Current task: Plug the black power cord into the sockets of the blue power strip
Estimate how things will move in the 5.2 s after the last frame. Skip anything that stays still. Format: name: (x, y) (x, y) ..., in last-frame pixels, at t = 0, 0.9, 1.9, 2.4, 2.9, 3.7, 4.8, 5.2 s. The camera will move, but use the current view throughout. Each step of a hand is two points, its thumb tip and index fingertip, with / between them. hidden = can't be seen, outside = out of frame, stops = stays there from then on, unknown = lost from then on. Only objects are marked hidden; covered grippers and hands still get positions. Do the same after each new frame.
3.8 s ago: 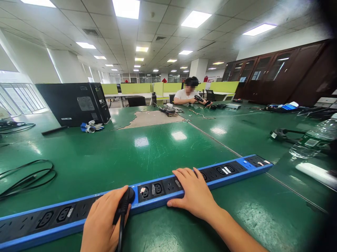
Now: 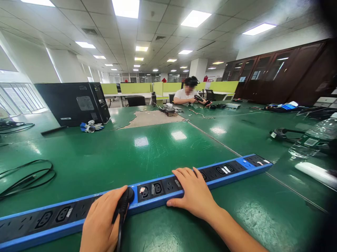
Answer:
black power cord with plug: (125, 200) (130, 201) (128, 201) (112, 200) (124, 201) (129, 202) (119, 200) (122, 200)
left hand: (124, 206)/(126, 190) (124, 206)/(132, 189) (123, 204)/(127, 191) (119, 200)/(114, 187) (128, 203)/(127, 188) (125, 204)/(131, 190) (123, 201)/(122, 187) (127, 202)/(126, 190)

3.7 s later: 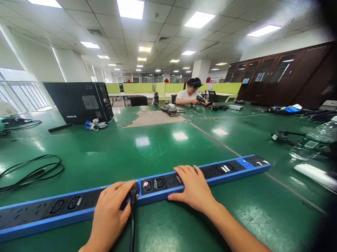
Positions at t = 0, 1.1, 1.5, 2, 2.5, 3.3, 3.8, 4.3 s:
black power cord with plug: (134, 193) (125, 191) (128, 191) (134, 192) (133, 193) (130, 191) (130, 191) (134, 193)
left hand: (130, 195)/(135, 182) (128, 192)/(127, 179) (132, 193)/(131, 182) (131, 196)/(136, 184) (129, 195)/(133, 183) (134, 192)/(132, 180) (133, 192)/(133, 181) (130, 195)/(134, 183)

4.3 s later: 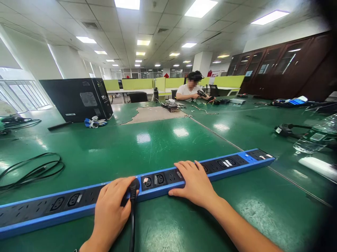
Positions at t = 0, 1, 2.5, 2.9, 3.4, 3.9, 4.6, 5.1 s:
black power cord with plug: (133, 190) (133, 189) (133, 190) (132, 190) (72, 199) (76, 200) (84, 197) (76, 200)
left hand: (130, 192)/(133, 179) (129, 191)/(132, 179) (133, 190)/(134, 178) (132, 190)/(133, 179) (84, 198)/(80, 185) (87, 201)/(86, 188) (90, 197)/(87, 187) (86, 198)/(82, 189)

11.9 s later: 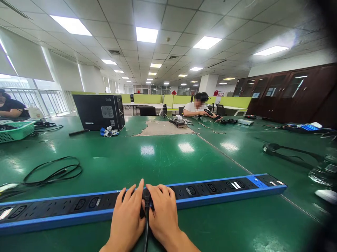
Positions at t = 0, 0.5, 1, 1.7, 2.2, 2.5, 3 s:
black power cord with plug: (147, 198) (199, 186) (187, 192) stops
left hand: (136, 205)/(145, 181) (147, 206)/(145, 184) (147, 207)/(147, 186) stops
right hand: (146, 202)/(143, 188) (190, 180)/(188, 176) (180, 189)/(178, 183) (176, 193)/(177, 184) (176, 191)/(177, 186) stops

